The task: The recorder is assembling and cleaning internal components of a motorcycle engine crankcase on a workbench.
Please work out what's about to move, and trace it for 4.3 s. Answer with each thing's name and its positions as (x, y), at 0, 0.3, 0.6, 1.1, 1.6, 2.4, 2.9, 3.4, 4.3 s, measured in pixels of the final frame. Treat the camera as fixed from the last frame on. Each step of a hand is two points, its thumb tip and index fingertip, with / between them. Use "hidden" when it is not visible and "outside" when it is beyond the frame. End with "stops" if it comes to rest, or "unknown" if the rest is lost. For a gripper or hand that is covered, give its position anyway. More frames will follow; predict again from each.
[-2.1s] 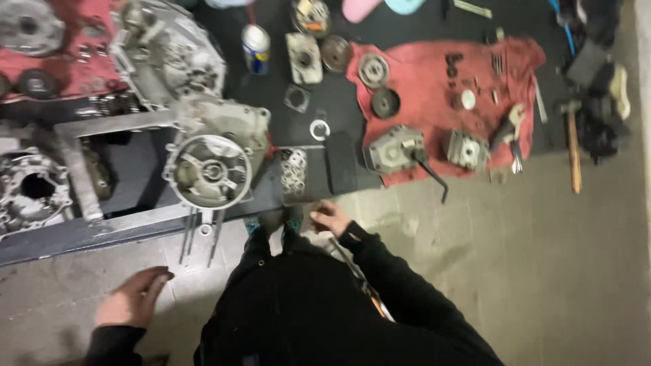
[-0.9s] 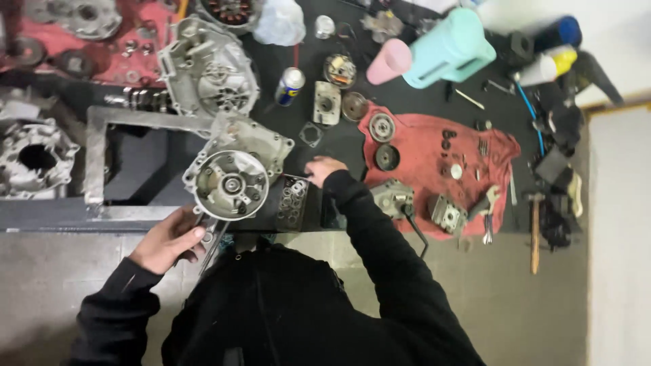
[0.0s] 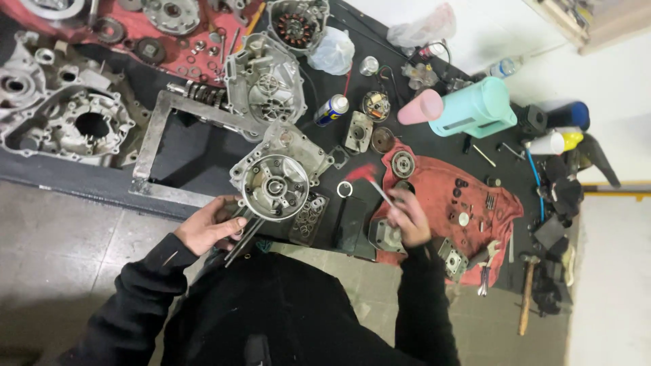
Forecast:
red T-handle wrench: (368, 179) (350, 199) (279, 205) (271, 193) (264, 190) (265, 181) (274, 194) (267, 185) (253, 183)
right hand: (395, 211)/(392, 194) (369, 230)/(366, 214) (324, 235)/(314, 214) (312, 239)/(304, 214) (301, 247)/(297, 219) (324, 225)/(301, 204) (320, 229)/(301, 211) (277, 215)/(273, 188) (275, 210)/(289, 200)

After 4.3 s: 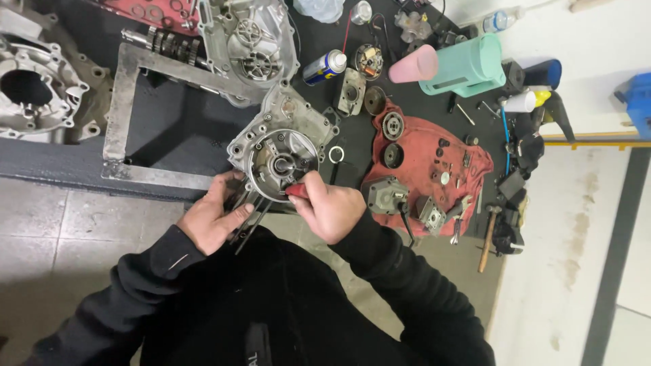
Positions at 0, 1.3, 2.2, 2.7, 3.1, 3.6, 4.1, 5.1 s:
aluminium crankcase with long studs and connecting rod: (284, 150) (284, 153) (284, 152) (285, 151) (287, 155) (294, 161) stops
red T-handle wrench: (298, 190) (296, 197) (315, 179) (308, 183) (308, 186) (316, 195) (341, 171) (329, 178)
left hand: (249, 207)/(240, 176) (249, 209)/(243, 180) (249, 209)/(243, 180) (248, 208)/(242, 179) (248, 212)/(242, 180) (250, 217)/(248, 188) (251, 211)/(253, 181) (251, 208)/(249, 177)
right hand: (291, 200)/(306, 189) (296, 210)/(305, 192) (311, 190)/(327, 178) (303, 192)/(322, 181) (305, 196)/(322, 184) (319, 205)/(329, 188) (343, 183)/(351, 164) (324, 185)/(338, 173)

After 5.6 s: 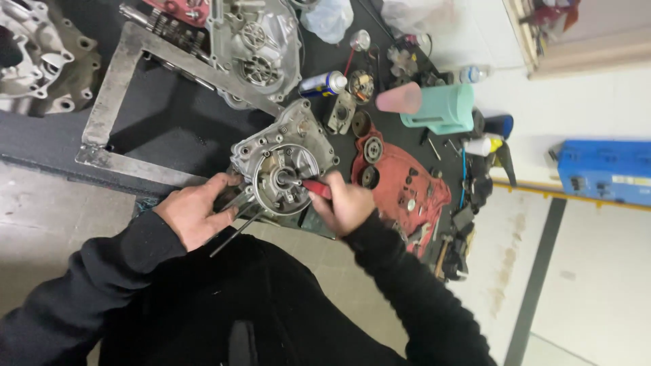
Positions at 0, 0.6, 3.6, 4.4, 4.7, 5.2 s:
aluminium crankcase with long studs and connecting rod: (285, 166) (290, 169) hidden (274, 158) (275, 161) (276, 164)
red T-handle wrench: (316, 188) (322, 185) (338, 158) stops
right hand: (312, 196)/(325, 184) (322, 196)/(329, 180) outside (292, 220)/(292, 205) (287, 219)/(288, 204) (289, 222)/(286, 209)

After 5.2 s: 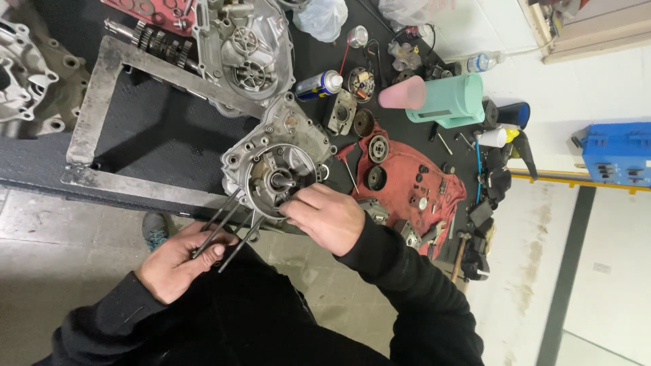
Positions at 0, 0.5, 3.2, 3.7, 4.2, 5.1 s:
aluminium crankcase with long studs and connecting rod: (280, 166) (277, 162) hidden hidden (257, 174) (253, 163)
small steel socket: (284, 203) (344, 159) hidden hidden hidden hidden
small steel socket: hidden hidden hidden hidden outside (323, 131)
right hand: (292, 224)/(288, 210) (341, 172)/(351, 155) outside outside outside (322, 138)/(322, 124)

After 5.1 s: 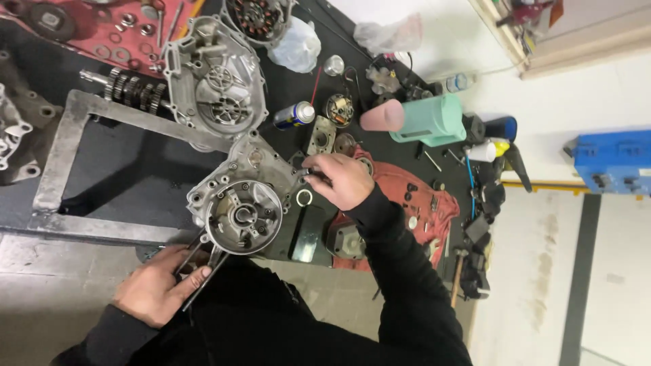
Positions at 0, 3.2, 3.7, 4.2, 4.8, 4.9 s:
aluminium crankcase with long studs and connecting rod: (244, 203) hidden hidden (220, 214) (221, 205) (221, 205)
small steel socket: hidden hidden hidden outside (284, 155) (284, 161)
right hand: (308, 179)/(308, 165) outside unknown

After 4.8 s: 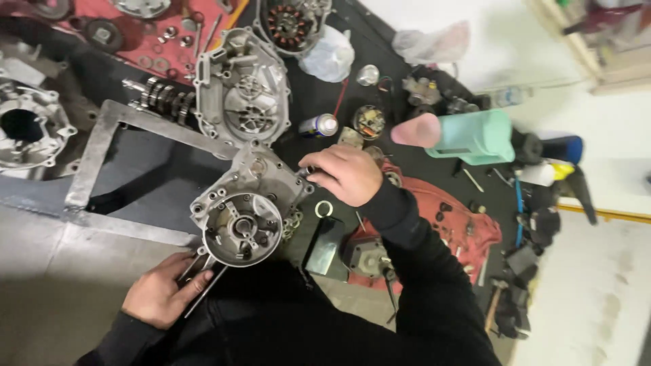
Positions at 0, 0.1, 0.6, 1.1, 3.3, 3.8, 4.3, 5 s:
aluminium crankcase with long studs and connecting rod: (247, 211) (247, 211) (251, 206) (251, 203) hidden (238, 193) (222, 191) (244, 207)
red T-handle wrench: (357, 216) (357, 216) (357, 216) (357, 216) (357, 216) (357, 216) (360, 199) (374, 216)
right hand: (309, 179)/(305, 164) (310, 185)/(306, 170) (304, 191)/(304, 175) (306, 187)/(314, 174) (433, 202)/(421, 201) (379, 287)/(384, 278) (348, 208)/(357, 204) (368, 226)/(371, 202)

